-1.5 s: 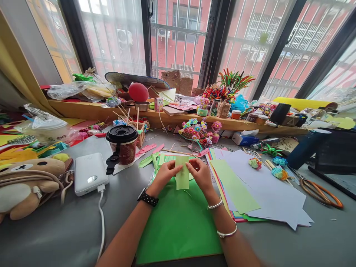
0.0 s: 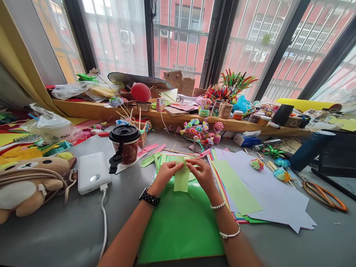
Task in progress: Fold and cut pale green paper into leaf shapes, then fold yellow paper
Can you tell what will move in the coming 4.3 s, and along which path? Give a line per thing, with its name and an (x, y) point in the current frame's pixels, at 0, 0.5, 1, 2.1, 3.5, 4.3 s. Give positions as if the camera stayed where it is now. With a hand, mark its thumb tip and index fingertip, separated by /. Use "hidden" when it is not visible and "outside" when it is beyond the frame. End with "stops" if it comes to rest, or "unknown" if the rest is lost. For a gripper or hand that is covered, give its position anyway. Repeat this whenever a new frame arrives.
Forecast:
small pale green folded paper: (182, 176) (184, 178) (183, 179) (182, 180) (192, 151) (177, 153)
left hand: (186, 164)/(186, 167) (188, 168)/(187, 176) (187, 168)/(186, 175) (187, 168)/(186, 174) (183, 161)/(182, 162) (182, 161)/(181, 163)
right hand: (189, 165)/(185, 161) (189, 164)/(188, 166) (189, 165)/(188, 167) (189, 164)/(191, 171) (199, 157)/(201, 160) (190, 163)/(188, 168)

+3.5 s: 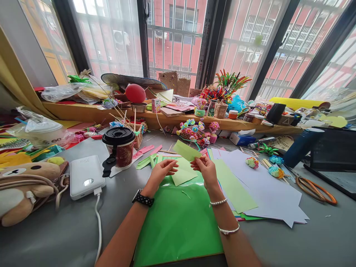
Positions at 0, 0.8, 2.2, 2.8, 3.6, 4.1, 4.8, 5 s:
small pale green folded paper: (187, 152) (173, 154) (183, 157) (179, 156) (177, 160) stops
left hand: (179, 162)/(178, 163) (178, 162)/(177, 164) (184, 172)/(181, 167) (184, 170)/(181, 164) (184, 172)/(178, 161) (182, 169)/(178, 162) stops
right hand: (195, 157)/(197, 160) (186, 163)/(184, 168) (183, 168)/(183, 170) (183, 166)/(183, 170) (182, 167)/(185, 172) (180, 171)/(182, 175) (181, 169)/(183, 172) (184, 165)/(185, 172)

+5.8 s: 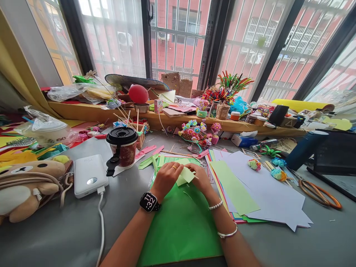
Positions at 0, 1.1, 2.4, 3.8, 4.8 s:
small pale green folded paper: (186, 174) (183, 168) (182, 176) (181, 181) (181, 178)
left hand: (180, 168)/(183, 167) (185, 168)/(184, 166) (183, 164)/(182, 170) (187, 171)/(186, 175) (185, 170)/(184, 175)
right hand: (184, 173)/(181, 170) (185, 167)/(185, 171) (187, 168)/(181, 162) (189, 163)/(192, 174) (188, 166)/(190, 170)

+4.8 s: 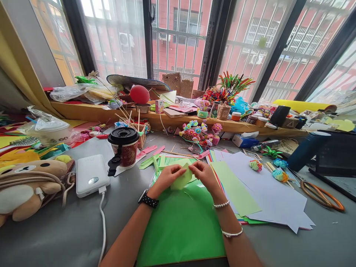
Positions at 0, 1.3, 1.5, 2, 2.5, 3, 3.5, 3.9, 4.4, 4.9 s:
small pale green folded paper: (182, 178) (186, 157) (186, 157) (186, 157) (184, 156) (184, 156) (182, 157) (180, 159) stops
left hand: (186, 170)/(185, 175) (185, 168)/(184, 169) (185, 169)/(184, 164) (187, 171)/(183, 163) (187, 169)/(182, 162) (188, 171)/(184, 163) (185, 168)/(182, 162) (184, 167)/(180, 160) (185, 167)/(180, 159) (185, 167)/(178, 159)
right hand: (189, 166)/(191, 170) (187, 170)/(186, 170) (187, 167)/(187, 169) (187, 168)/(187, 166) (187, 167)/(185, 170) (187, 166)/(186, 170) (186, 167)/(186, 171) (185, 168)/(186, 174) (182, 172)/(185, 177) (186, 167)/(188, 170)

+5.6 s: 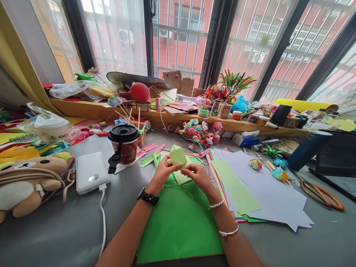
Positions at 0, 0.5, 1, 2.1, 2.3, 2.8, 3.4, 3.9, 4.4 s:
small pale green folded paper: (178, 157) (175, 157) (175, 157) (181, 164) (183, 163) stops
left hand: (183, 164)/(177, 157) (182, 162)/(178, 156) (181, 162)/(177, 156) (173, 158)/(173, 157) (176, 160)/(174, 160) (179, 164)/(177, 161) stops
right hand: (182, 170)/(183, 174) (183, 168)/(184, 173) (183, 170)/(181, 171) (189, 170)/(189, 174) (191, 165)/(192, 168) (192, 164)/(191, 166) (192, 165)/(189, 160) stops

